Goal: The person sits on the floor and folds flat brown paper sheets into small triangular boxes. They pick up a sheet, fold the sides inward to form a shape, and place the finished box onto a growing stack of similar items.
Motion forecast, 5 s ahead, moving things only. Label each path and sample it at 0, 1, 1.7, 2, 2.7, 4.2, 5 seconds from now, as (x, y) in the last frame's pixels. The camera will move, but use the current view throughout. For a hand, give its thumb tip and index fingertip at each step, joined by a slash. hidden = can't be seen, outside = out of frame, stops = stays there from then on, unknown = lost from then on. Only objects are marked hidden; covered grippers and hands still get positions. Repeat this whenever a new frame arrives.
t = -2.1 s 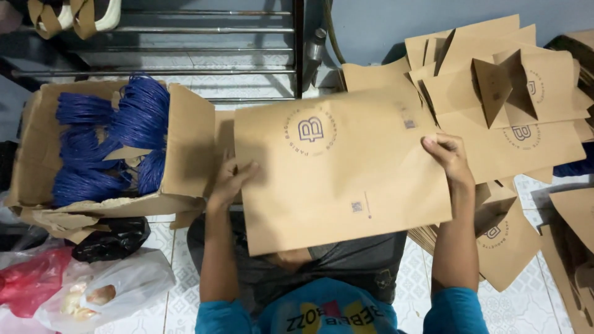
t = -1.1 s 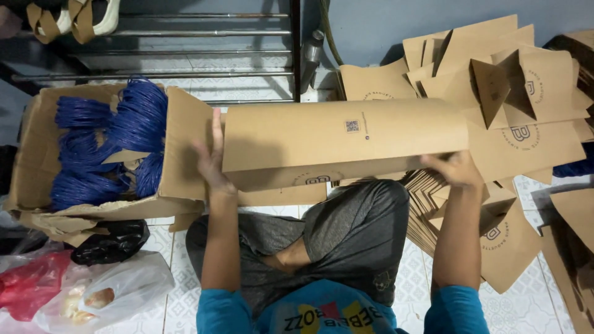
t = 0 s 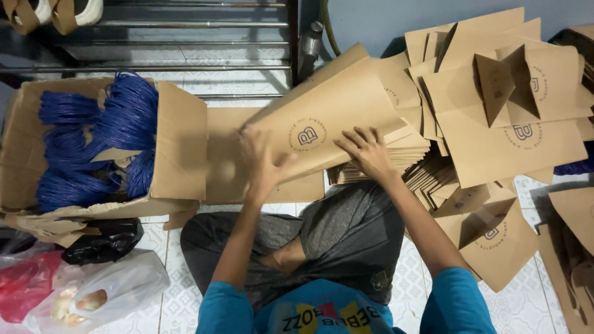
brown paper bag with logo: (325, 121) (309, 127) (276, 166) (279, 166) (282, 147) (274, 155) (301, 176)
left hand: (293, 151)/(262, 124) (295, 168)/(303, 163) (274, 181)/(279, 184) (278, 181)/(280, 183) (190, 180)/(149, 176) (232, 188)/(209, 163) (277, 177)/(287, 172)
right hand: (348, 159)/(337, 141) (327, 164)/(327, 162) (304, 179)/(308, 178) (376, 163)/(371, 161) (370, 106)/(376, 103) (319, 167)/(329, 142) (336, 179)/(339, 172)

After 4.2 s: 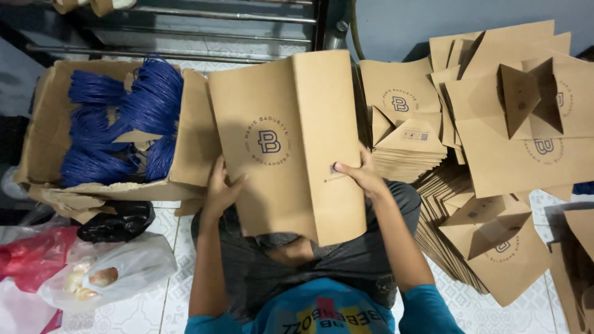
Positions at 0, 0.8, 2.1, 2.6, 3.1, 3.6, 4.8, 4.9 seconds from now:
brown paper bag with logo: (292, 147) (324, 165) (305, 179) (279, 177) (359, 111) (308, 167) (304, 148) (303, 146)
left hand: (251, 174)/(229, 149) (300, 164)/(311, 160) (222, 173)/(223, 177) (227, 157)/(226, 154) (271, 177)/(283, 152) (275, 199)/(278, 190) (270, 149)/(254, 147) (265, 146)/(255, 144)
right hand: (335, 162)/(347, 139) (357, 170)/(361, 164) (398, 160)/(393, 157) (331, 171)/(330, 171) (431, 140)/(431, 129) (354, 162)/(356, 150) (344, 142)/(341, 136) (345, 138)/(336, 137)

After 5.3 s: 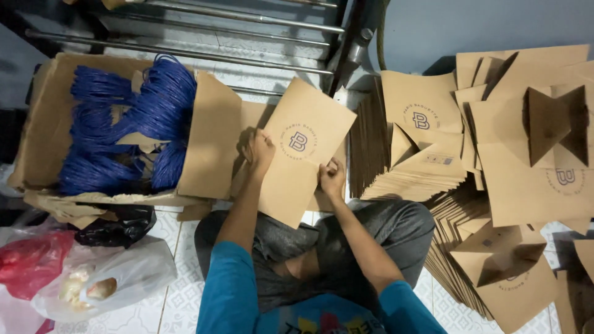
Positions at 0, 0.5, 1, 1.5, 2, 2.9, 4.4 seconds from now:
left hand: (268, 139)/(265, 136) (261, 160)/(260, 155) (284, 167)/(277, 157) (291, 172)/(277, 150) (294, 170)/(281, 153) (274, 165)/(277, 152) (282, 176)/(281, 153)
right hand: (320, 164)/(332, 156) (321, 155)/(326, 149) (295, 180)/(299, 148) (263, 144)/(270, 126) (268, 139)/(276, 122) (286, 147)/(291, 127) (256, 118)/(252, 104)

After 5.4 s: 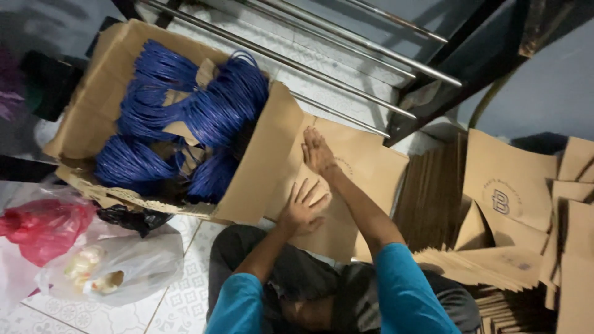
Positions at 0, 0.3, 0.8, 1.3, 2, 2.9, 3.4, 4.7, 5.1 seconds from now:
brown paper bag with logo: (332, 186) (331, 187) (335, 183) (330, 181) (391, 210) (414, 237) (456, 261) (440, 252) (439, 252)
left hand: (325, 223)/(327, 197) (324, 220)/(329, 195) (331, 216)/(324, 193) (301, 193)/(290, 175) (358, 239)/(359, 179) (418, 277)/(440, 245) (416, 285)/(445, 277) (409, 290)/(407, 265) (397, 267)/(391, 240)
right hand: (300, 146)/(302, 130) (299, 127)/(304, 108) (313, 181)/(306, 176) (343, 203)/(360, 191) (403, 251)/(408, 230) (439, 270)/(435, 220) (440, 290)/(446, 224) (420, 295)/(422, 279) outside/(460, 311)

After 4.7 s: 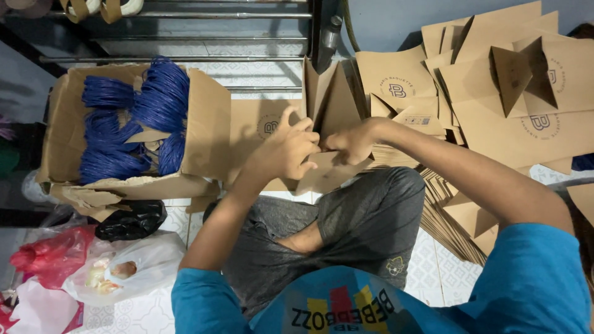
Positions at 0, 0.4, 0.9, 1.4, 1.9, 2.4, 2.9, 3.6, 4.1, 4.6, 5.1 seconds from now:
brown paper bag with logo: (330, 130) (328, 129) (321, 126) (322, 129) (309, 127) (313, 129) (307, 132) (295, 132) (320, 134) (308, 132) (323, 131)
left hand: (319, 165)/(315, 152) (310, 157)/(303, 145) (313, 161)/(312, 149) (315, 179)/(315, 176) (320, 187)/(316, 179) (312, 148)/(314, 139) (317, 160)/(322, 151) (300, 161)/(300, 164) (310, 167)/(296, 151) (260, 131)/(258, 122) (305, 165)/(306, 158)
right hand: (334, 169)/(337, 162) (355, 176)/(364, 164) (346, 157)/(350, 148) (331, 176)/(330, 171) (345, 171)/(338, 167) (369, 139)/(357, 132) (323, 165)/(322, 154) (333, 167)/(328, 164) (310, 180)/(312, 179) (323, 169)/(320, 158) (324, 166)/(322, 160)

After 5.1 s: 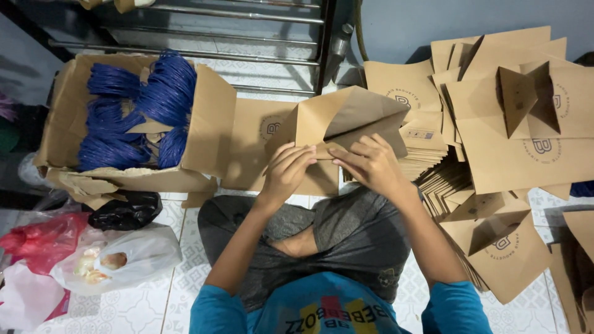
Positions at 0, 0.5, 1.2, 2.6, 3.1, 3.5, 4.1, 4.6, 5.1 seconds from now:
brown paper bag with logo: (336, 128) (339, 124) (336, 138) (322, 127) (343, 136) (321, 140) (319, 131) (324, 134) (321, 136)
left hand: (315, 160)/(317, 153) (313, 159)/(311, 152) (304, 175)/(302, 175) (335, 176)/(335, 150) (320, 167)/(310, 164) (311, 172)/(293, 164) (311, 170)/(308, 150) (310, 168)/(308, 163) (314, 182)/(313, 177)
right hand: (335, 162)/(333, 156) (341, 157)/(349, 159) (331, 171)/(341, 172) (324, 179)/(335, 164) (327, 173)/(330, 166) (337, 188)/(334, 181) (341, 158)/(347, 149) (338, 169)/(338, 165) (334, 173)/(335, 172)

